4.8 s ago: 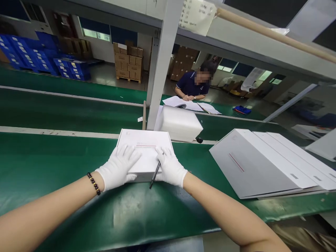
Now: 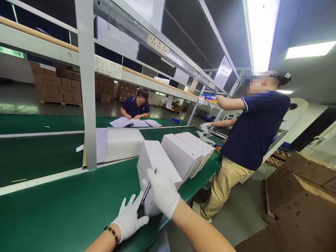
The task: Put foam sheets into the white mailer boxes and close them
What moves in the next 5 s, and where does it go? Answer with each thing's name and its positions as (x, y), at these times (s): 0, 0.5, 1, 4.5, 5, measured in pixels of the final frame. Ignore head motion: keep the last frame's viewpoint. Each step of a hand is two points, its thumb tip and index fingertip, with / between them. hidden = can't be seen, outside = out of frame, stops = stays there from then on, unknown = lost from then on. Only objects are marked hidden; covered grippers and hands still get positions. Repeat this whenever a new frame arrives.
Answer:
white mailer box: (158, 172) (165, 159) stops
white mailer box: hidden hidden outside (69, 205) (67, 203)
black pen: (146, 190) (167, 166) (128, 144) (98, 190) (139, 156)
white foam sheet: hidden hidden (121, 135) (67, 215) (69, 216)
right hand: (146, 183)/(144, 177) (159, 160)/(162, 154) (125, 141)/(129, 140) (89, 182)/(100, 166) (131, 142)/(118, 148)

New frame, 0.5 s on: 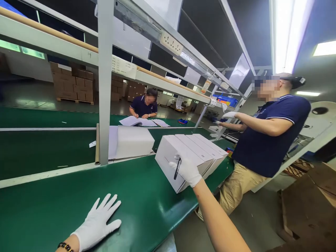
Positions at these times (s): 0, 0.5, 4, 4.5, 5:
white mailer box: hidden outside (84, 198) (83, 196) (78, 233)
black pen: (177, 168) (137, 143) (111, 186) (150, 157) (142, 155)
white foam sheet: hidden (131, 134) (83, 207) (85, 209) hidden
left hand: (122, 221)/(122, 203) (113, 204)/(115, 194) (62, 177)/(53, 165) (23, 160)/(31, 152) (38, 215)/(49, 200)
right hand: (169, 162)/(172, 156) (135, 140)/(139, 139) (103, 178)/(112, 164) (143, 142)/(130, 147) (125, 162)/(125, 164)

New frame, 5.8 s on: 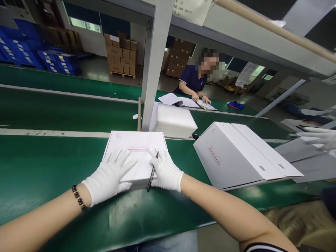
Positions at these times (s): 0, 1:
white mailer box: (136, 157) (135, 169)
black pen: (153, 172) (173, 181)
left hand: (132, 182)/(135, 159) (110, 179)/(115, 163)
right hand: (149, 184)/(149, 162) (165, 182)/(170, 179)

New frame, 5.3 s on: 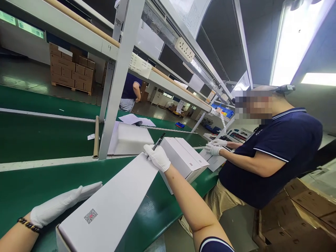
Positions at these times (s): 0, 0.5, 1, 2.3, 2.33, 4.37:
white mailer box: (113, 206) (164, 173) (186, 159) stops
white mailer box: hidden hidden hidden outside outside (96, 190)
black pen: (156, 146) (210, 210) (137, 191) (146, 142) (146, 142) (116, 222)
white foam sheet: hidden hidden hidden (134, 132) (134, 132) (102, 221)
right hand: (144, 145)/(147, 155) (201, 182)/(185, 183) (133, 183)/(139, 177) (140, 142)/(144, 141) (141, 141)/(145, 141) (123, 232)/(105, 208)

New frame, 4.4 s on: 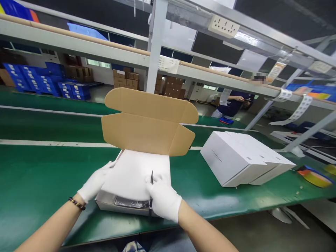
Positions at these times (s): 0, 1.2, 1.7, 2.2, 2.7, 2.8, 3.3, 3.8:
white mailer box: (139, 168) (138, 167) (136, 185) (137, 199) (136, 169) (136, 165) (135, 155) (133, 171)
black pen: (151, 193) (190, 133) (186, 152) (180, 180) (154, 173) (152, 170) (148, 164) (163, 179)
right hand: (156, 202)/(144, 180) (199, 125)/(194, 129) unknown

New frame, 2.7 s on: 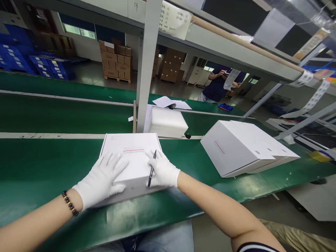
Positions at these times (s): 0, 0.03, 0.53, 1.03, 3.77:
white mailer box: (131, 165) (131, 159) (130, 149) (128, 167) (119, 180)
black pen: (152, 169) (150, 165) (145, 159) (163, 176) (170, 129)
left hand: (123, 183)/(127, 162) (122, 179)/(127, 159) (122, 170)/(127, 153) (102, 182)/(106, 167) unknown
right hand: (147, 186)/(146, 166) (145, 181)/(145, 162) (139, 175)/(141, 158) (155, 175)/(159, 174) (155, 131)/(157, 142)

